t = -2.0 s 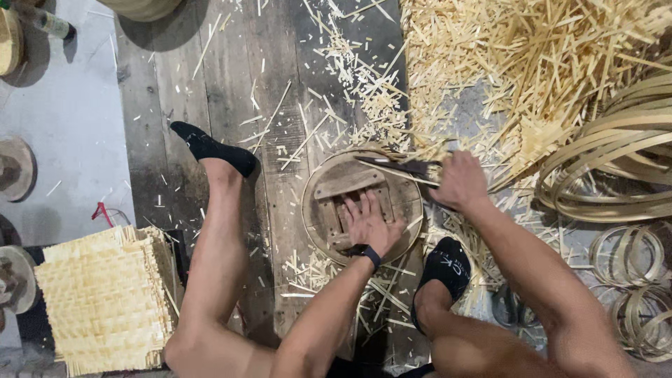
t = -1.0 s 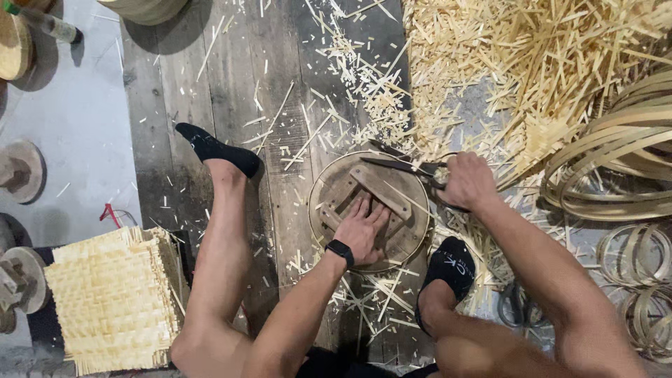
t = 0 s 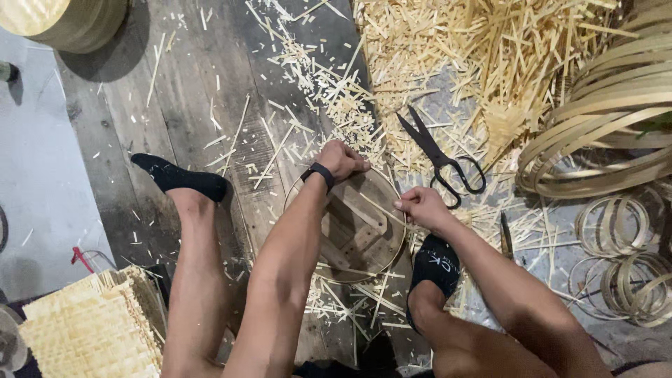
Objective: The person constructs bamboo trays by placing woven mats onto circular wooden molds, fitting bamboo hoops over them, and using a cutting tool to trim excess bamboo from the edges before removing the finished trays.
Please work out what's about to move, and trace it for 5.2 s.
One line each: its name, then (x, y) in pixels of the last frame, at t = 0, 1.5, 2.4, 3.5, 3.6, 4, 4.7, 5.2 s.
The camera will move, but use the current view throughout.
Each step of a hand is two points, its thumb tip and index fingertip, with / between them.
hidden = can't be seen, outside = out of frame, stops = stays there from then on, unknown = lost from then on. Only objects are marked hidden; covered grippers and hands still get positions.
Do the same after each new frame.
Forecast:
round wooden mold: (351, 223) (352, 194) (332, 193) (412, 229) (416, 232) (367, 195) (327, 202) (327, 202)
round woven bamboo tray: (349, 223) (349, 199) (328, 203) (287, 159) (285, 125) outside stops
square woven bamboo mat: (89, 331) (89, 331) (89, 331) (89, 331) (89, 331) (89, 331) (84, 322) (93, 317)
left hand: (368, 166)/(361, 165) (314, 228)/(318, 228) (308, 221)/(300, 220) (297, 211)/(302, 204) (292, 177)/(294, 169) (227, 163)/(204, 146) (165, 300)/(158, 299) (182, 314)/(159, 317)
right hand: (395, 203)/(401, 202) (413, 205)/(417, 201) (339, 221)/(349, 187) (457, 211)/(436, 204) (456, 208)/(435, 201) (416, 180)/(395, 171) (407, 217)/(400, 221) (410, 216)/(404, 220)

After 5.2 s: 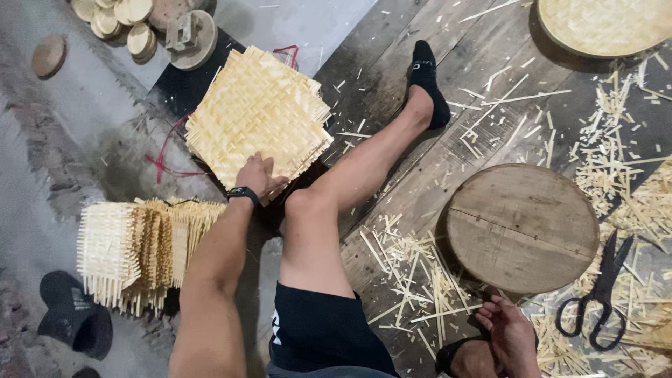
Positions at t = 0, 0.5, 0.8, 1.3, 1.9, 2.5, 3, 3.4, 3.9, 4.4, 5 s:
square woven bamboo mat: (258, 121) (260, 127) (258, 125) (487, 122) (524, 234) (573, 263) (532, 237) (503, 231) (548, 244) stops
thin bamboo hoop: hidden hidden hidden hidden hidden hidden hidden hidden outside outside (643, 368)
left hand: (283, 181)/(267, 166) (293, 173)/(279, 172) (274, 154)/(270, 159) (423, 211)/(433, 186) (445, 206)/(433, 198) (504, 296)/(511, 300) (442, 210)/(433, 198) (423, 202)/(409, 186) (453, 196)/(437, 155) outside (600, 227)/(600, 273)
right hand: (505, 300)/(493, 298) (508, 304)/(497, 299) (511, 300)/(499, 296) (543, 307)/(530, 306) (560, 291)/(570, 292) (491, 267)/(513, 241) (495, 266)/(517, 239) outside outside outside outside

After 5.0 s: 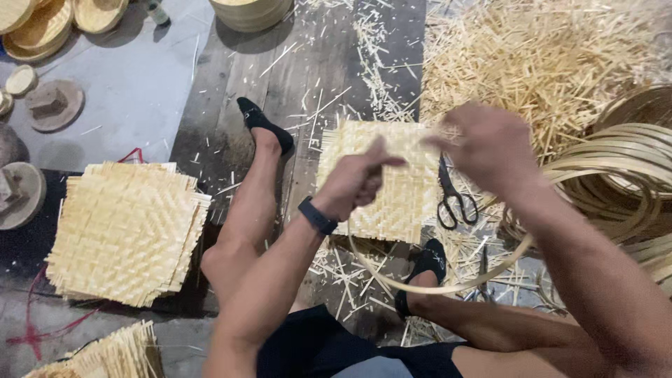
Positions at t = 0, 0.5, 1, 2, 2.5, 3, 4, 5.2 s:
square woven bamboo mat: (383, 184) (383, 184) (383, 184) (383, 184) (383, 184) (383, 184) (383, 184) (384, 154)
thin bamboo hoop: (439, 210) (401, 190) (400, 189) (387, 158) (369, 165) (367, 188) (366, 193) (384, 180)
left hand: (374, 141)/(395, 170) (322, 123)/(334, 140) (322, 128)/(316, 149) (301, 158)/(310, 170) (293, 168)/(299, 165) (314, 192)/(311, 185) (314, 196)/(310, 192) (371, 132)/(373, 129)
right hand: (425, 143)/(448, 127) (485, 121)/(458, 139) (474, 145)/(464, 136) (477, 139)/(459, 161) (436, 169)/(436, 165) (418, 190)/(423, 182) (417, 191)/(421, 189) (345, 217)/(348, 192)

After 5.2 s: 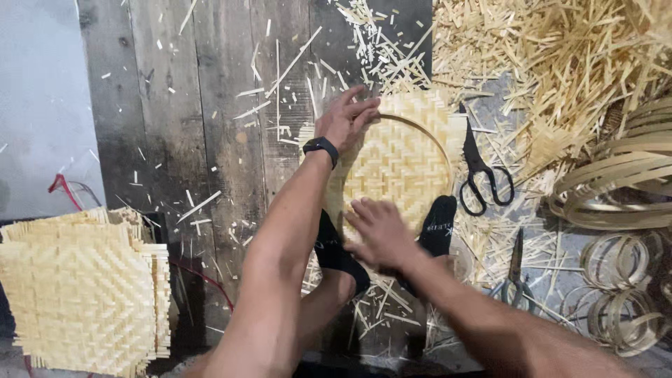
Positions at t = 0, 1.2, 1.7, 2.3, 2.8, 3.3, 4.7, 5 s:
large black scissors: (476, 164) (476, 164) (476, 164) (476, 164) (476, 164) (476, 164) (464, 191) (463, 201)
round wooden mold: hidden hidden hidden hidden hidden (382, 210) (381, 230) (374, 232)
square woven bamboo mat: (394, 168) (375, 192) (373, 201) (355, 162) (360, 190) (381, 206) (380, 228) (373, 230)
thin bamboo hoop: (397, 176) (377, 192) (385, 195) (355, 163) (360, 191) (381, 209) (380, 228) (373, 230)
left hand: (373, 111)/(376, 102) (362, 101)/(355, 101) (313, 147)/(324, 176) (274, 155)/(267, 156) (283, 181)/(287, 187) (269, 191)/(286, 184) (352, 212)/(316, 180) (366, 227)/(321, 216)
right hand: (347, 248)/(347, 211) (416, 106)/(427, 98) (323, 135)/(358, 143) (513, 184)/(527, 173) (437, 192)/(433, 197) (502, 185)/(460, 188) (469, 232)/(488, 211) (462, 234)/(470, 226)

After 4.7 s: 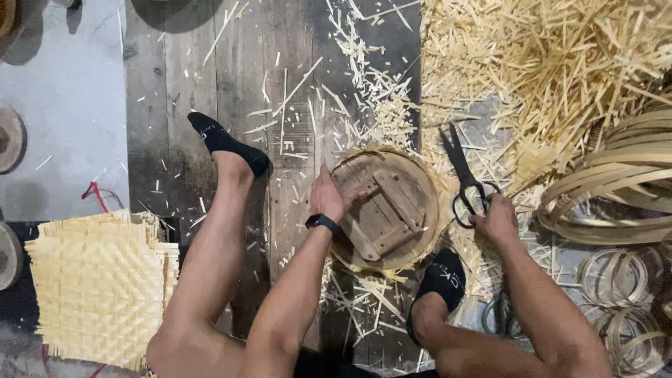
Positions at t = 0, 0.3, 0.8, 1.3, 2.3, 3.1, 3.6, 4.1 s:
large black scissors: (466, 181) (466, 191) (442, 182) (447, 183) (452, 178) (425, 171) (417, 170) (433, 194)
round wooden mold: (382, 209) (374, 207) (372, 194) (376, 196) (374, 201) (372, 208) stops
square woven bamboo mat: (382, 209) (374, 207) (374, 195) (375, 196) (374, 204) (371, 208) stops
thin bamboo hoop: (382, 209) (374, 207) (374, 195) (375, 196) (374, 204) (371, 208) stops
left hand: (356, 192)/(323, 162) (368, 205)/(324, 188) (418, 210)/(379, 174) (410, 215)/(385, 175) (383, 239)/(394, 199) (409, 230)/(380, 190) (391, 246)/(380, 200) (384, 254)/(385, 207)
right hand: (472, 218)/(490, 197) (465, 220)/(474, 213) (457, 208)/(478, 198) (459, 208)/(477, 204) (472, 193)/(484, 198) (444, 190)/(462, 176) (432, 192)/(456, 178) (441, 217)/(471, 207)

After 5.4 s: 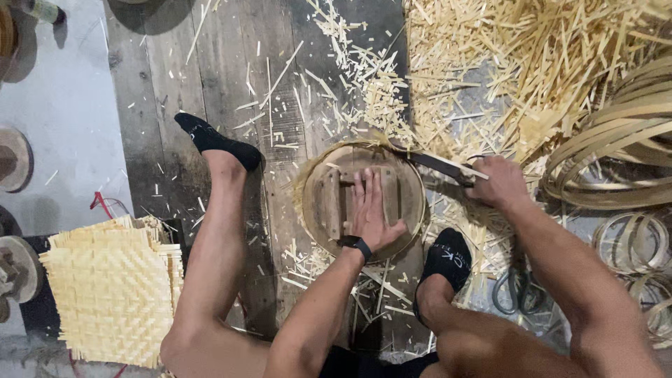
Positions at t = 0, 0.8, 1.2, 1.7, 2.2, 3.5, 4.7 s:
large black scissors: (449, 169) (426, 163) (411, 168) (411, 161) (420, 163) (457, 139) (486, 144)
left hand: (401, 222)/(373, 171) (376, 244)/(390, 192) (406, 205)/(363, 186) (406, 223)/(376, 188) (403, 241)/(386, 196) (388, 255)/(390, 213) (330, 167)/(323, 171)
right hand: (465, 189)/(478, 171) (458, 183)/(467, 180) (430, 184)/(448, 163) (441, 183)/(455, 180) (439, 183)/(462, 165) (458, 174)/(489, 170) (421, 221)/(428, 217)

